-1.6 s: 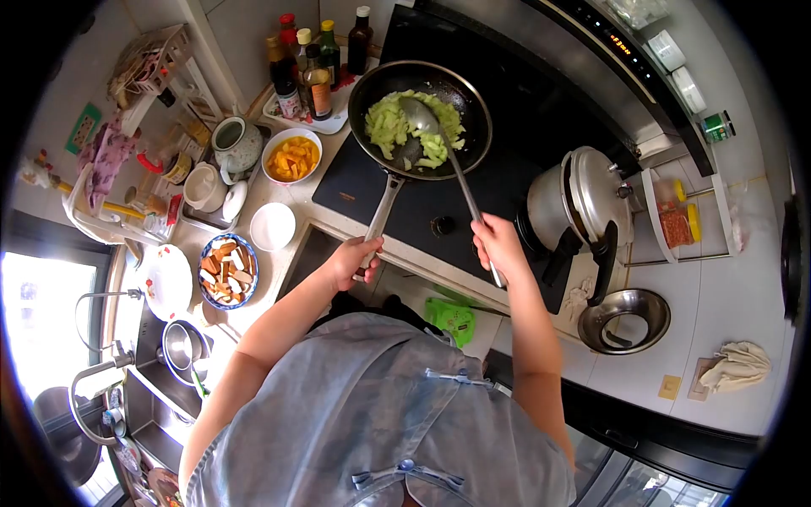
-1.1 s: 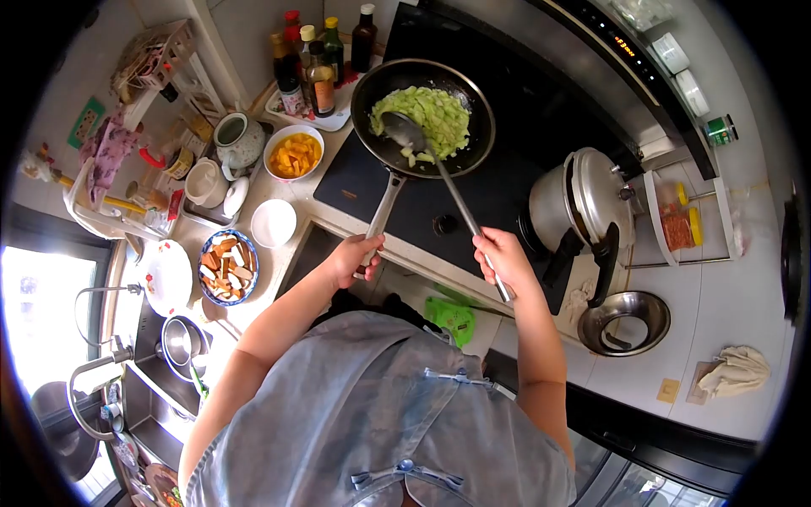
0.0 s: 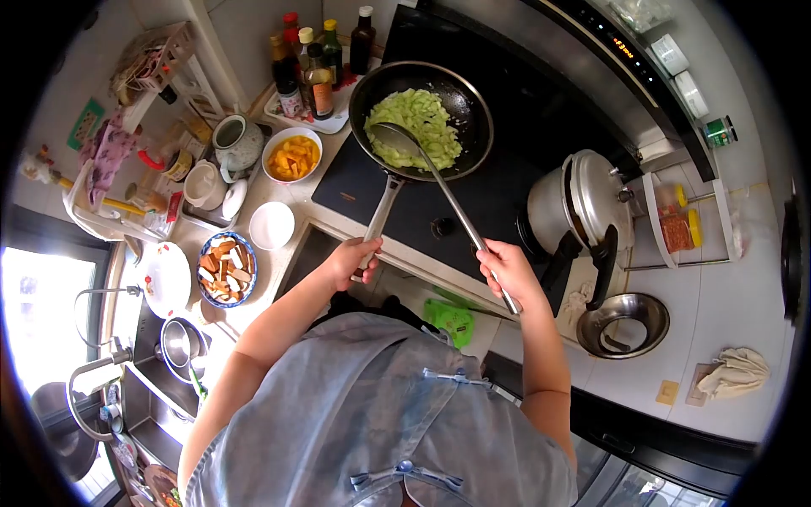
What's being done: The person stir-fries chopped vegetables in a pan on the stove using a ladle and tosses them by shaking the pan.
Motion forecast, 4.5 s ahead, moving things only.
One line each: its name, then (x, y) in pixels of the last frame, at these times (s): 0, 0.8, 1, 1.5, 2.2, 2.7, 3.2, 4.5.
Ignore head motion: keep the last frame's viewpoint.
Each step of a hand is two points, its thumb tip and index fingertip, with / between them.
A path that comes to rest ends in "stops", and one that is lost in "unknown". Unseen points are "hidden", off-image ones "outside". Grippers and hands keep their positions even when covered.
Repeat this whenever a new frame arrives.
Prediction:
long-handled steel ladle: (442, 189) (477, 163) (447, 141) (492, 166) (480, 194) (493, 174) (441, 162) (468, 171)
right hand: (479, 249)/(479, 258) (474, 203)/(471, 212) (456, 174)/(455, 183) (532, 232)/(536, 212) (516, 246)/(497, 245) (500, 217)/(494, 223) (477, 199)/(458, 203) (469, 210)/(469, 218)

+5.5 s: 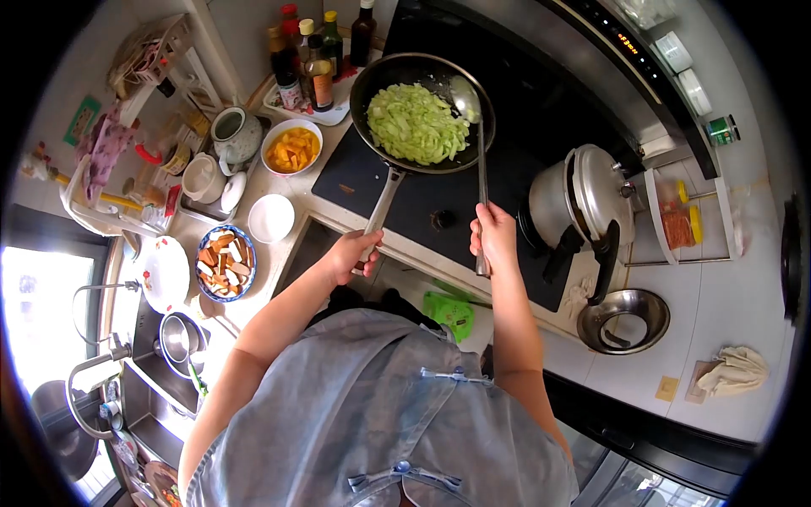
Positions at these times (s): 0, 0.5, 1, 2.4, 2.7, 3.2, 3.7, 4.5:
long-handled steel ladle: (482, 161) (444, 154) (499, 168) (496, 185) (469, 163) (466, 176) (449, 202) (487, 187)
right hand: (478, 204)/(473, 208) (475, 204)/(480, 211) (509, 209)/(503, 214) (518, 230)/(518, 239) (470, 206)/(468, 214) (485, 228)/(483, 236) (479, 258)/(474, 263) (486, 233)/(480, 239)

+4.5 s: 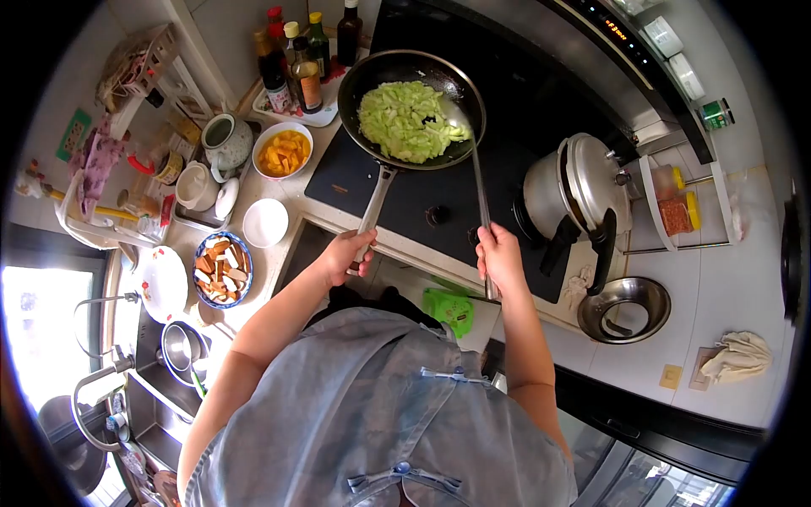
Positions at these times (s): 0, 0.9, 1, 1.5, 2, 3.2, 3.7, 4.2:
long-handled steel ladle: (479, 181) (467, 182) (466, 172) (468, 179) (478, 157) (495, 159) (476, 195) (443, 157)
right hand: (480, 228)/(474, 234) (491, 233)/(483, 232) (484, 228)/(476, 227) (491, 237)/(483, 237) (472, 200)/(468, 207) (505, 205)/(500, 207) (517, 248)/(506, 250) (459, 206)/(460, 217)

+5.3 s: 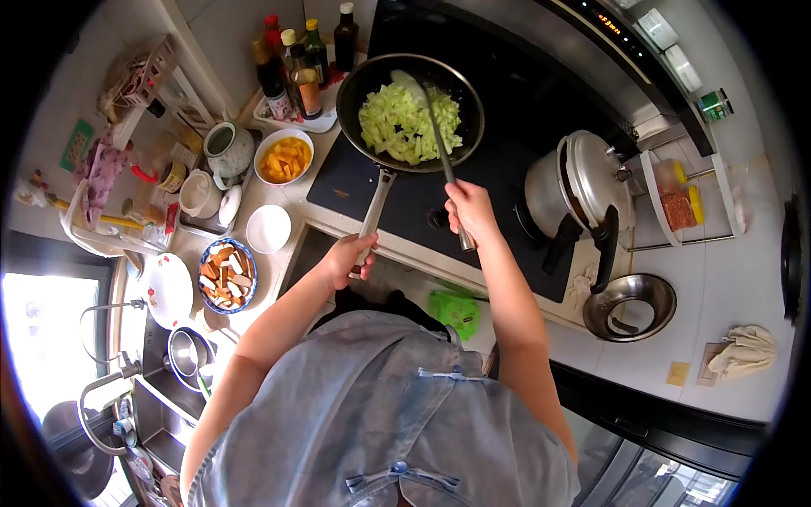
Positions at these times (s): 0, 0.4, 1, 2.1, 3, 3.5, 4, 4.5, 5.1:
long-handled steel ladle: (440, 146) (475, 170) (477, 186) (437, 168) (419, 173) (445, 178) (443, 154) (474, 163) (437, 154)
right hand: (448, 185)/(445, 195) (493, 217)/(488, 221) (506, 236)/(503, 243) (439, 219)/(445, 205) (419, 229)/(435, 213) (467, 253)/(468, 223) (449, 205)/(456, 184) (479, 221)/(487, 198) (441, 205)/(449, 186)

